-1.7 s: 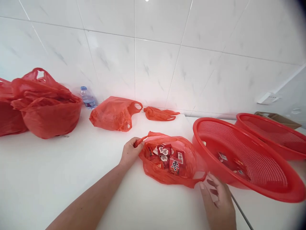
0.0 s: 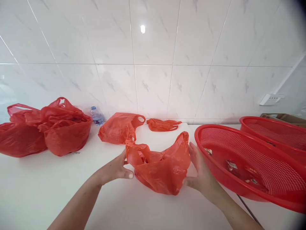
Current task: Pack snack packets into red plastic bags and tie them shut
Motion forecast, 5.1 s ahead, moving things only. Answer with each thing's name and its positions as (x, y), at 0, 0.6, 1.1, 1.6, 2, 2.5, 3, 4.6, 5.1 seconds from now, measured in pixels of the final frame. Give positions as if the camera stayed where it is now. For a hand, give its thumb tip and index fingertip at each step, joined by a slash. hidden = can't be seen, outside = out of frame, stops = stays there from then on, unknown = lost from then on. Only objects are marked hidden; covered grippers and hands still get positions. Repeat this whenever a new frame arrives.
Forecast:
red plastic bag of snacks: (160, 169) (168, 160) (166, 169) (165, 169) (166, 170) (169, 171) (173, 169) hidden (86, 154)
left hand: (137, 173)/(142, 147) (155, 143)/(157, 143) (163, 149)/(163, 152) (165, 153)/(167, 146) (161, 150)/(166, 153) (169, 166)/(176, 162) (164, 161)/(161, 163) unknown
right hand: (182, 176)/(192, 143) (185, 144)/(187, 153) (162, 158)/(160, 152) (166, 154)/(164, 157) (168, 157)/(166, 158) (171, 159)/(167, 158) (179, 151)/(179, 150) (173, 155)/(171, 159) (173, 157)/(169, 158)

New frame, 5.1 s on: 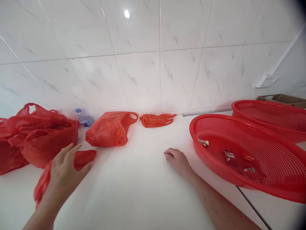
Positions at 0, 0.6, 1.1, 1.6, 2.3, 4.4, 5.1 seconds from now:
small red plastic bag: (156, 120) (156, 120) (156, 120) (156, 120) (154, 123) (152, 143) (147, 160)
left hand: (91, 157)/(82, 145) (148, 148)/(145, 140) (146, 148)/(145, 140) (145, 150)/(146, 144) (145, 147)/(146, 140) (131, 134)/(130, 133) (152, 156)/(152, 140)
right hand: (167, 155)/(164, 157) (160, 146)/(159, 139) (160, 131)/(163, 123) (159, 132)/(163, 123) (160, 132)/(159, 133) unknown

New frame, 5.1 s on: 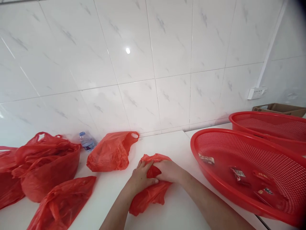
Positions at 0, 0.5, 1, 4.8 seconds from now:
small red plastic bag: (151, 185) (154, 178) (157, 168) (168, 202)
bunch of red snack packets: (238, 174) (238, 174) (238, 174) (169, 181)
left hand: (156, 180)/(155, 161) (147, 172)/(144, 164) (152, 168)/(153, 165) (136, 169)/(139, 162)
right hand: (158, 178)/(152, 170) (177, 189)/(174, 195) (164, 186)/(163, 188) (175, 186)/(166, 181)

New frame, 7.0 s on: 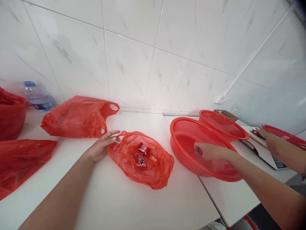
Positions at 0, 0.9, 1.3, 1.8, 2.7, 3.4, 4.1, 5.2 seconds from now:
left hand: (117, 138)/(120, 132) (116, 141)/(119, 134) (116, 141)/(119, 134) (118, 141)/(121, 135) (121, 141)/(122, 135) (121, 141)/(123, 135) (121, 141)/(123, 135) (123, 143)/(123, 136)
right hand: (202, 150)/(204, 149) (165, 155)/(162, 147) (159, 159)/(156, 162) (154, 153)/(150, 155) (155, 154)/(154, 152) (153, 157)/(151, 156) (155, 157)/(153, 160) (160, 157)/(155, 151)

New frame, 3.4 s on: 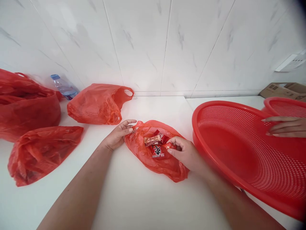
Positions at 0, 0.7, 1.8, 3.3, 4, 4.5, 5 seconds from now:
small red plastic bag: (156, 151) (156, 151) (158, 152) (164, 136) (159, 135) (155, 140) (158, 144)
left hand: (133, 130)/(136, 122) (133, 130)/(136, 122) (135, 132)/(136, 124) (144, 134)/(142, 108) (142, 119)/(144, 119) (151, 123)/(153, 121) unknown
right hand: (170, 149)/(168, 148) (172, 150)/(171, 152) (179, 150)/(173, 143) (181, 115)/(194, 97) (182, 106)/(176, 121) (156, 123)/(155, 117) (156, 123)/(159, 127)

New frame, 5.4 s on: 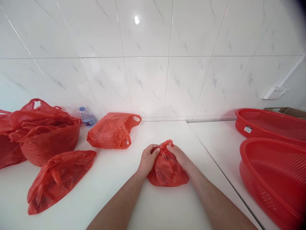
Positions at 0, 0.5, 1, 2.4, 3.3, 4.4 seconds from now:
small red plastic bag: (167, 168) (165, 168) (169, 169) (151, 171) (87, 174) (87, 174)
empty red plastic bag: (111, 132) (111, 132) (111, 132) (111, 132) (111, 132) (154, 135)
left hand: (161, 149)/(162, 148) (159, 149)/(161, 148) (159, 153)/(161, 153) (139, 170)/(143, 165) (133, 141)/(123, 127) (136, 148)/(137, 138)
right hand: (167, 145)/(162, 147) (165, 154)/(163, 146) (174, 145)/(170, 144) (170, 150)/(170, 147) (169, 153)/(167, 152) (158, 151)/(162, 137)

